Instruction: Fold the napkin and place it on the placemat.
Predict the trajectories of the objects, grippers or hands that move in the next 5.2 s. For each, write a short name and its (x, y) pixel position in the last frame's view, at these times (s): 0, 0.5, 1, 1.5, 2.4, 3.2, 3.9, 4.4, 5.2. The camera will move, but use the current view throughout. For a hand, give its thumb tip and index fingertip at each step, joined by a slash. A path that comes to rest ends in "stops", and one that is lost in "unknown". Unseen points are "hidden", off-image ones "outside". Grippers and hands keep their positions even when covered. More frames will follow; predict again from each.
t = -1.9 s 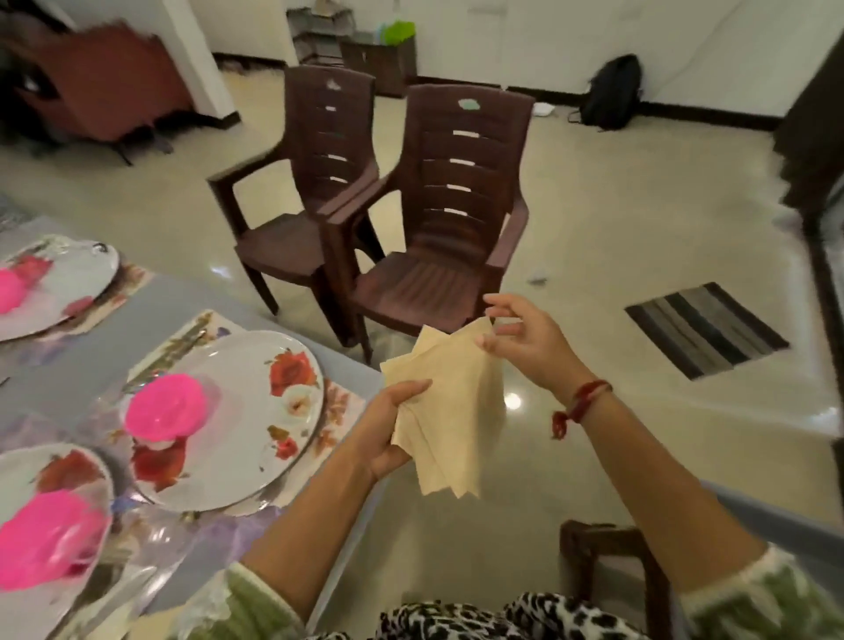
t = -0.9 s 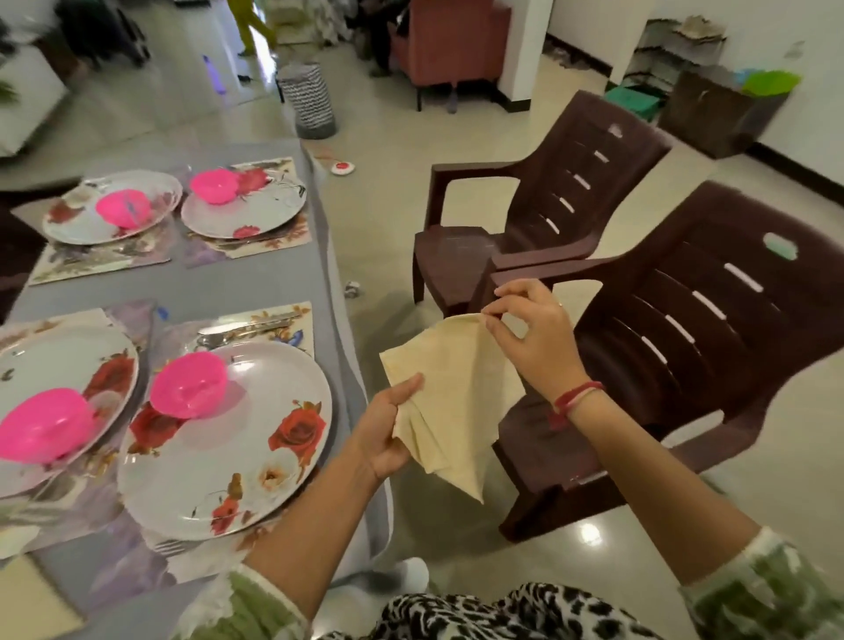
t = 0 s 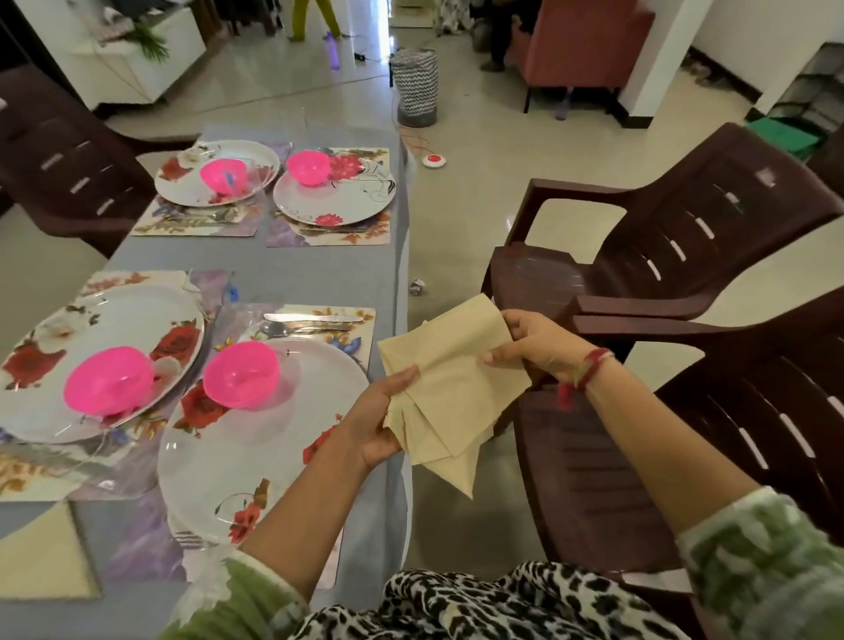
beige cloth napkin: (455, 369) (442, 396) (469, 462) (435, 478) (458, 492) (389, 378) (318, 253) (294, 262) (285, 262)
beige cloth napkin: hidden hidden hidden hidden hidden hidden (298, 309) (294, 261) (307, 243)
beige cloth napkin: (448, 462) (440, 492) (485, 581) (487, 573) (502, 594) (410, 439) (350, 340) (351, 273) (359, 250)
left hand: (425, 370)/(441, 369) (409, 394)/(418, 383) (428, 471)/(449, 463) (409, 489)/(445, 480) (438, 516)/(453, 477) (354, 371)/(373, 362) (287, 298)/(292, 298) (280, 263)/(280, 257) (306, 232)/(292, 252)
right hand: (481, 362)/(476, 332) (450, 360)/(457, 352) (473, 424)/(479, 415) (497, 523)/(476, 514) (469, 489)/(468, 466) (387, 360)/(379, 360) (333, 240)/(319, 240) (281, 248)/(276, 258) (287, 284)/(259, 272)

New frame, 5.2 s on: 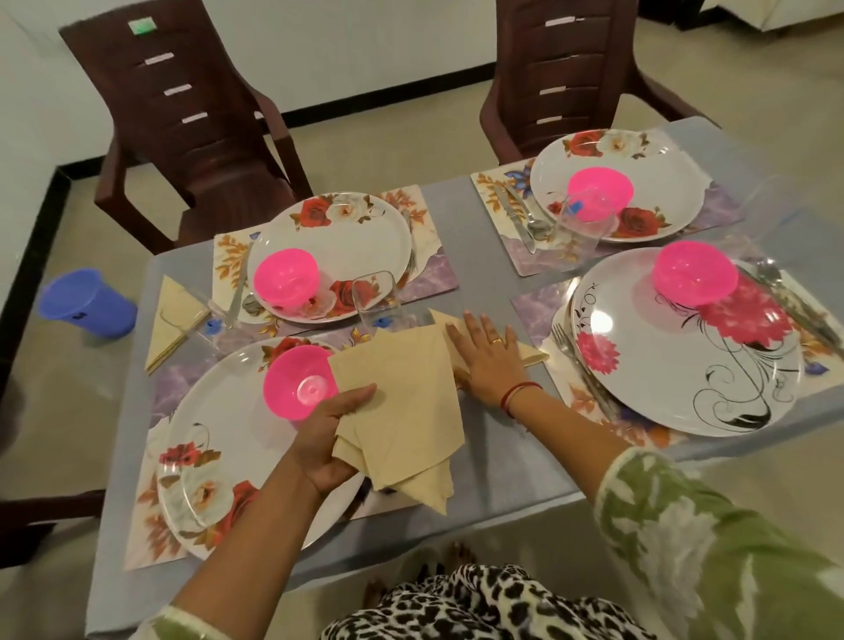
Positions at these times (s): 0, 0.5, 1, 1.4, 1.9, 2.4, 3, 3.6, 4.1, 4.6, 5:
beige cloth napkin: (477, 343) (470, 341) (457, 338) (456, 339) (469, 345) (479, 354) stops
beige cloth napkin: (402, 402) (406, 418) (393, 429) (388, 437) (365, 452) (376, 453) (511, 358) (779, 182) outside outside outside
beige cloth napkin: (425, 487) (430, 504) (417, 520) (415, 524) (390, 548) (392, 568) (543, 460) (787, 298) outside outside outside
left hand: (385, 405)/(405, 380) (388, 424)/(404, 390) (375, 434)/(386, 396) (374, 442)/(385, 402) (342, 460)/(361, 417) (343, 483)/(382, 421) (501, 354)/(512, 334) (775, 232)/(758, 220) outside outside outside
right hand: (446, 362)/(454, 321) (445, 355)/(458, 318) (443, 353)/(458, 318) (439, 365)/(453, 327) (444, 358)/(471, 328) (431, 383)/(432, 380) (540, 296)/(548, 316) outside/(841, 109) outside outside outside

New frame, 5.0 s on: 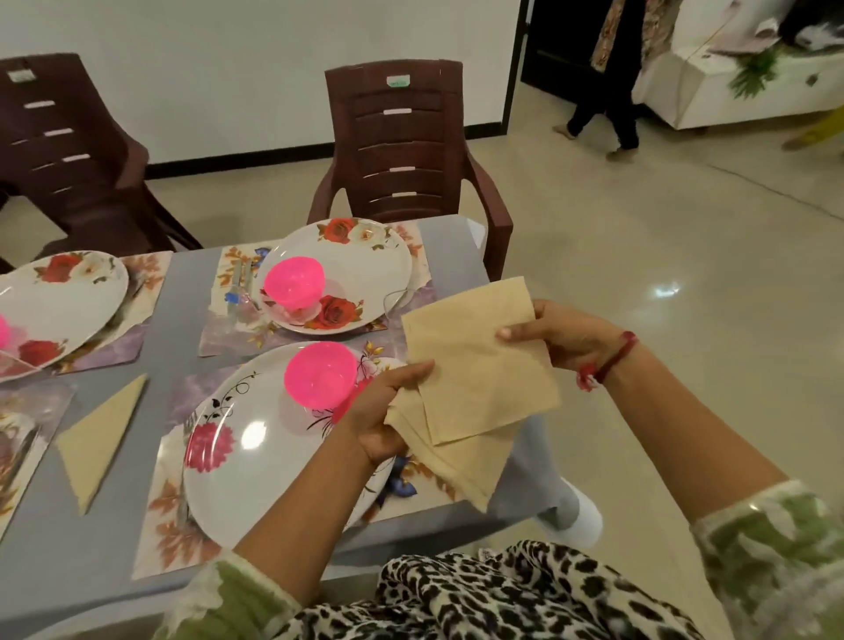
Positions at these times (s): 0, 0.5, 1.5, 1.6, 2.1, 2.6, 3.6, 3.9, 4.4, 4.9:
beige cloth napkin: (479, 358) (460, 367) (440, 394) (439, 400) (505, 361) (461, 357) (458, 349) (473, 354) stops
beige cloth napkin: (468, 459) (488, 438) (466, 465) (465, 471) (412, 432) (407, 435) (415, 442) (444, 436) (588, 397) (792, 351)
left hand: (437, 372)/(468, 372) (449, 369)/(472, 368) (427, 386)/(457, 387) (428, 395)/(460, 395) (396, 409)/(410, 397) (378, 407)/(389, 397) (395, 423)/(404, 408) (433, 408)/(453, 401) (600, 373)/(603, 372) (753, 340)/(766, 344)
right hand: (496, 339)/(481, 329) (489, 356)/(474, 354) (441, 392)/(452, 377) (445, 395)/(457, 384) (505, 358)/(506, 357) (470, 361)/(477, 328) (452, 346)/(461, 320) (504, 357)/(497, 360) (627, 381)/(620, 379) (832, 305)/(841, 311)

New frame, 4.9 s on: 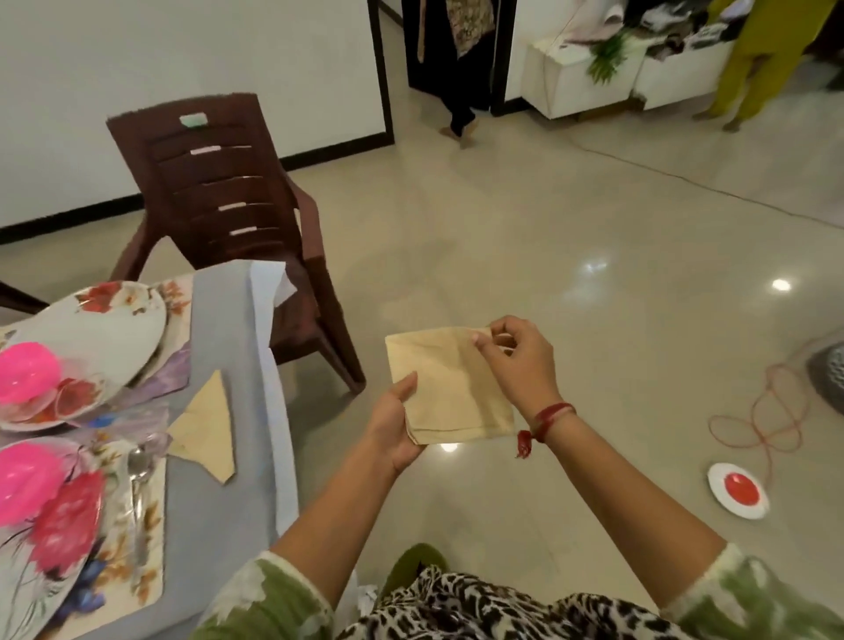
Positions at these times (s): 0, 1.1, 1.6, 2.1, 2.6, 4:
beige cloth napkin: (451, 384) (370, 200) (318, 165) (262, 159) (227, 158) (122, 77)
left hand: (421, 377)/(442, 377) (343, 181)/(348, 169) (287, 151)/(295, 148) (229, 152)/(237, 147) (186, 145)/(199, 141) (94, 60)/(96, 57)
right hand: (475, 334)/(482, 339) (406, 201)/(391, 181) (340, 137)/(324, 128) (274, 119)/(271, 123) (225, 134)/(226, 134) (112, 53)/(114, 56)

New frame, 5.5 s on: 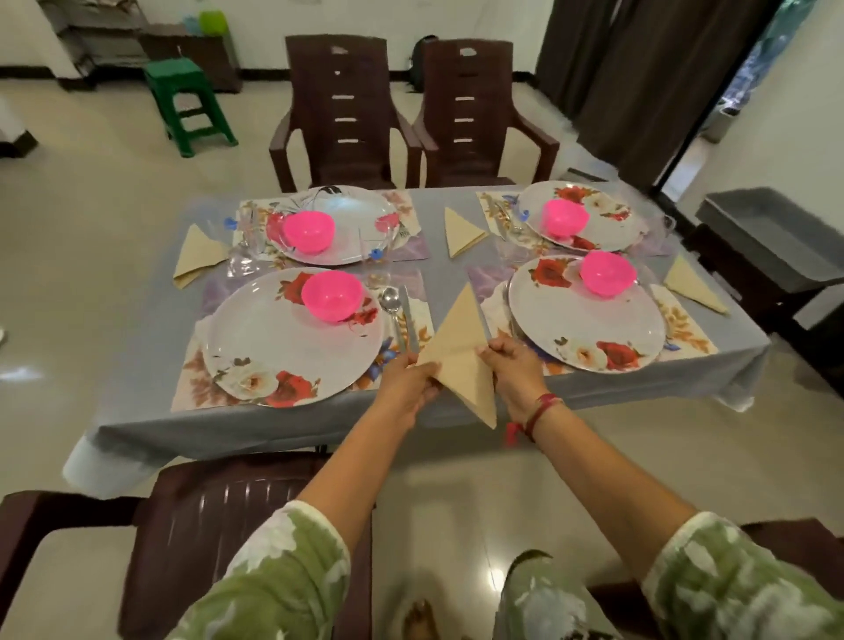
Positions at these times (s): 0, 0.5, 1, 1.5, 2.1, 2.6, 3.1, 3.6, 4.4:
beige cloth napkin: (462, 354) (455, 295) (453, 296) (459, 282) (445, 282) stops
floral placemat: (306, 343) (306, 343) (306, 343) (306, 343) (306, 343) (330, 355) (313, 352) (306, 343) (297, 330)
left hand: (437, 367)/(435, 357) (438, 300)/(431, 291) (432, 294)/(427, 287) (421, 276)/(413, 260) (242, 305)/(229, 299) (187, 332)/(185, 336) (179, 339)/(175, 340) (174, 334)/(153, 328) (263, 394)/(204, 329)
right hand: (476, 350)/(478, 351) (482, 288)/(473, 281) (474, 295)/(462, 290) (457, 281)/(451, 277) (422, 315)/(421, 307) (425, 321)/(427, 310) (418, 324)/(418, 319) (402, 304)/(408, 296) (356, 273)/(372, 242)

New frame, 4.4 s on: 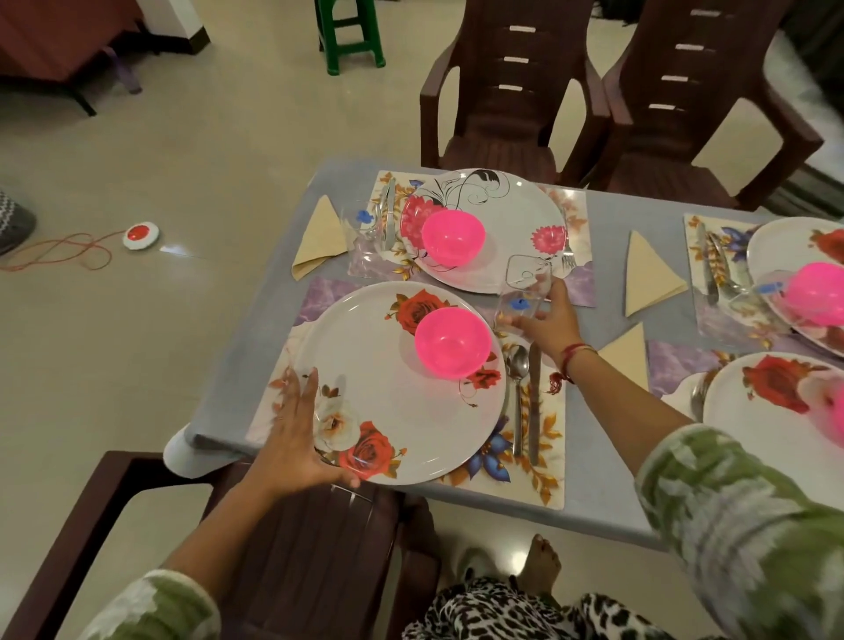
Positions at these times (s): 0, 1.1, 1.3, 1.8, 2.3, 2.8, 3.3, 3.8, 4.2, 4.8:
left hand: (362, 485)/(313, 368) (384, 476)/(377, 434) (376, 471)/(373, 444) (294, 382)/(298, 367) (307, 401)/(306, 371) (309, 404)/(306, 373) (310, 402)/(305, 375) (280, 381)/(281, 374) (281, 378)/(280, 372) (334, 420)/(308, 376)
right hand: (501, 321)/(531, 281) (533, 395)/(539, 404) (535, 394)/(536, 403) (463, 406)/(461, 407) (339, 439)/(330, 419) (321, 296)/(321, 289) (305, 317)/(309, 321) (304, 310)/(304, 309) (315, 301)/(308, 301) (356, 493)/(353, 434)

